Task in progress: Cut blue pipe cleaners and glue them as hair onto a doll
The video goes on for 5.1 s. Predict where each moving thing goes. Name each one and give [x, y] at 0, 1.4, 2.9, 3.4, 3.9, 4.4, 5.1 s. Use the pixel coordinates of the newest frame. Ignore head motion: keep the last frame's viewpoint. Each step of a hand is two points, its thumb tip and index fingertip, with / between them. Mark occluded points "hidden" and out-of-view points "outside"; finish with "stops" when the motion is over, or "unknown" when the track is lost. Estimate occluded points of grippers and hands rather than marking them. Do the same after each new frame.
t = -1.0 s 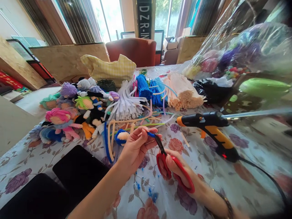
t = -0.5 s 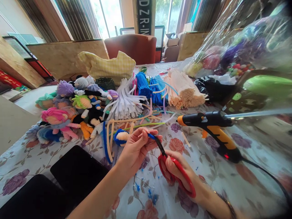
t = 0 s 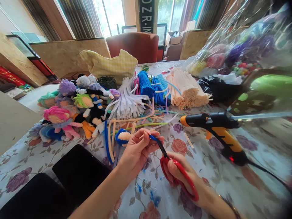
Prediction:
red-handled scissors: [170, 162] [166, 160] [163, 162] [165, 160] [164, 158] [165, 160] [166, 160]
left hand: [152, 134]/[151, 135] [148, 134]/[147, 138] [149, 138]/[145, 139] [153, 138]/[149, 135] [152, 136]/[147, 138] stops
right hand: [166, 161]/[169, 172] [164, 157]/[163, 176] [161, 160]/[161, 177] [161, 157]/[163, 173] [162, 155]/[162, 170] [161, 158]/[165, 172] [161, 159]/[166, 172]

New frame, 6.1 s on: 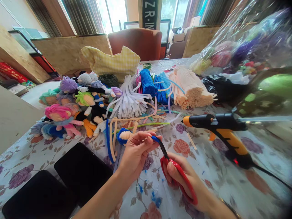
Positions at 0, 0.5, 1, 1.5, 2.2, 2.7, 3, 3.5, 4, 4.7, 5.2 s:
left hand: [155, 137]/[151, 138] [156, 137]/[152, 139] [156, 137]/[152, 138] [156, 137]/[153, 138] [154, 135]/[149, 137] [153, 134]/[150, 136] [154, 135]/[151, 136] [154, 135]/[150, 136] [152, 134]/[148, 135] [151, 132]/[147, 138] [150, 133]/[145, 138]
right hand: [165, 161]/[170, 174] [165, 162]/[168, 174] [165, 162]/[168, 175] [164, 162]/[168, 175] [168, 160]/[168, 174] [161, 165]/[169, 174] [159, 163]/[168, 172] [157, 166]/[170, 175] [162, 162]/[171, 172] [163, 160]/[170, 171] [160, 165]/[169, 174]

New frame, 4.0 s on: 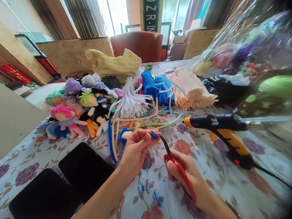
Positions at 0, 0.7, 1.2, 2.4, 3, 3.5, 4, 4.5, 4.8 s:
red-handled scissors: [171, 159] [171, 158] [169, 160] [169, 159] [171, 157] [170, 158] [169, 161] [168, 163] [167, 163]
left hand: [154, 133]/[150, 135] [153, 132]/[149, 137] [152, 133]/[147, 137] [155, 133]/[157, 131] [154, 133]/[161, 128] [155, 133]/[158, 134] [150, 128]/[154, 135] stops
right hand: [163, 160]/[172, 171] [164, 159]/[171, 170] [162, 163]/[170, 173] [164, 159]/[170, 172] [171, 155]/[170, 172] [178, 157]/[170, 175] [162, 161]/[170, 174] [156, 169]/[173, 173] [155, 172]/[174, 174]

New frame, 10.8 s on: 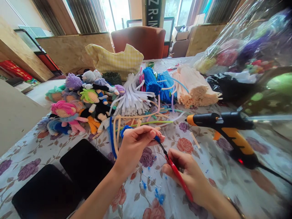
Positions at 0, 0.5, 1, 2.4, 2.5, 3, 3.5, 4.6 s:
red-handled scissors: [170, 162] [171, 162] [171, 161] [168, 164] [168, 164] [168, 166] stops
short blue pipe cleaner piece: [157, 139] [158, 138] [157, 137] [147, 139] [147, 139] [146, 143] [146, 145] [146, 146]
left hand: [159, 130]/[161, 136] [157, 129]/[160, 135] [156, 129]/[159, 135] [152, 130]/[153, 137] [151, 131]/[153, 138] [151, 134]/[152, 143] [153, 137]/[152, 145] [155, 138]/[153, 146]
right hand: [157, 165]/[175, 171] [158, 167]/[175, 171] [158, 164]/[176, 171] [156, 172]/[177, 174] [155, 172]/[177, 174] [155, 174]/[176, 175] [159, 174]/[178, 178] [158, 176]/[176, 179]

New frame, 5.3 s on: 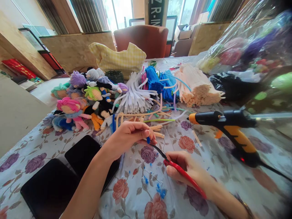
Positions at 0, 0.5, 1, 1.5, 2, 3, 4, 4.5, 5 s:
short blue pipe cleaner piece: [148, 140] [152, 138] [151, 139] [151, 139] [151, 138] [151, 140] [152, 138] [153, 140] [155, 144]
left hand: [156, 131]/[154, 140] [157, 128]/[159, 138] [156, 129]/[157, 139] [156, 128]/[157, 139] [157, 128]/[158, 138] [158, 131]/[157, 140] [158, 130]/[159, 139] [159, 133]/[161, 141] [162, 135]/[163, 146]
right hand: [162, 167]/[176, 174] [170, 164]/[178, 175] [169, 158]/[185, 179] [166, 160]/[184, 179] [168, 159]/[184, 179] [166, 161]/[179, 178] [157, 164]/[175, 171] [165, 168]/[174, 177] [175, 170]/[175, 181]

